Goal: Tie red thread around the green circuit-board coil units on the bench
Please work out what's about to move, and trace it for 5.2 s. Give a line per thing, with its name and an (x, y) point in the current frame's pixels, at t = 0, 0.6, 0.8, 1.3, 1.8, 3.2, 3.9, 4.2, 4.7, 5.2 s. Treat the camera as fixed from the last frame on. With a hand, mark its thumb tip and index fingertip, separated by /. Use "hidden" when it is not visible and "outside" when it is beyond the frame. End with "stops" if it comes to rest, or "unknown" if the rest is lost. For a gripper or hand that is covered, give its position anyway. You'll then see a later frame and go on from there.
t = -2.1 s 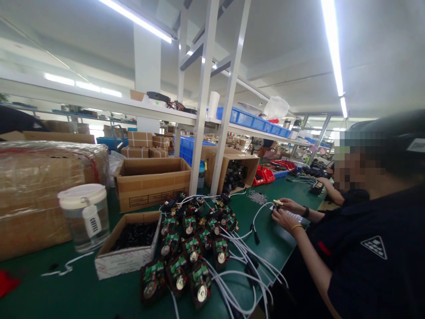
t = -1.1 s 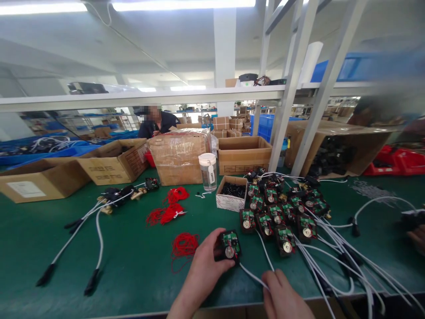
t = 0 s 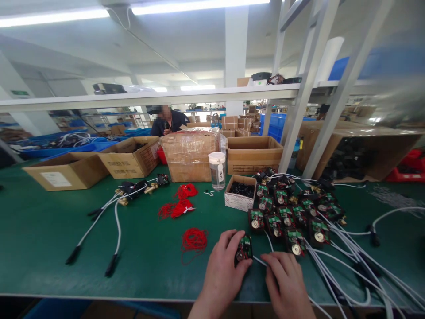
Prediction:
short red thread: hidden hidden hidden hidden hidden (245, 257) (242, 259) (244, 256) (247, 251) (244, 243)
left hand: (244, 261)/(245, 233) (201, 254)/(203, 250) (177, 256)/(181, 258) (179, 251)/(182, 256) (192, 243)/(194, 252) (237, 264)/(242, 250) (240, 266)/(240, 265) (244, 257)/(243, 258) (239, 251)/(243, 251) (235, 245)/(242, 246)
right hand: (270, 268)/(261, 258) (265, 273)/(259, 262) (262, 275)/(256, 263) (263, 276)/(256, 264) (260, 280)/(252, 269) (250, 272)/(246, 270) (250, 262)/(243, 256) (249, 259)/(243, 256) (254, 254)/(251, 256) (253, 245)/(247, 246)

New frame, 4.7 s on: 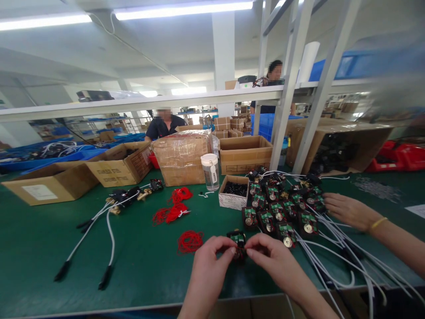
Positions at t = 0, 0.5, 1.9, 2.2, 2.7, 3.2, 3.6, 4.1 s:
short red thread: (240, 248) (238, 241) (235, 234) (236, 234) (236, 234) (235, 234) (235, 234) hidden
left hand: (233, 249)/(237, 249) (229, 244)/(236, 245) (227, 236)/(232, 236) (227, 235)/(232, 236) (226, 237)/(231, 235) (228, 236)/(230, 237) (228, 235)/(230, 236) (226, 254)/(229, 233)
right hand: (248, 251)/(245, 253) (246, 243)/(241, 244) (243, 235)/(239, 235) (244, 233)/(241, 236) (245, 233)/(243, 234) (241, 233)/(241, 234) (241, 232)/(240, 234) (249, 249)/(241, 232)

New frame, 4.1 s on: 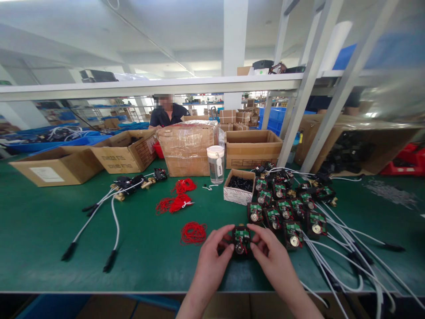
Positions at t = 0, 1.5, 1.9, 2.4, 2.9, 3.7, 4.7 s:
small black plastic piece: hidden hidden hidden hidden (238, 178) (260, 247) (250, 247)
left hand: (230, 247)/(234, 228) (229, 263)/(233, 227) (231, 262)/(228, 223) (231, 264)/(230, 225) (230, 263)/(231, 225) (232, 261)/(230, 225) (234, 259)/(236, 226)
right hand: (254, 244)/(246, 227) (258, 233)/(252, 219) (235, 186)/(236, 183) (234, 190)/(235, 187) (235, 179)/(237, 178) (262, 251)/(260, 232) (253, 246)/(254, 247)

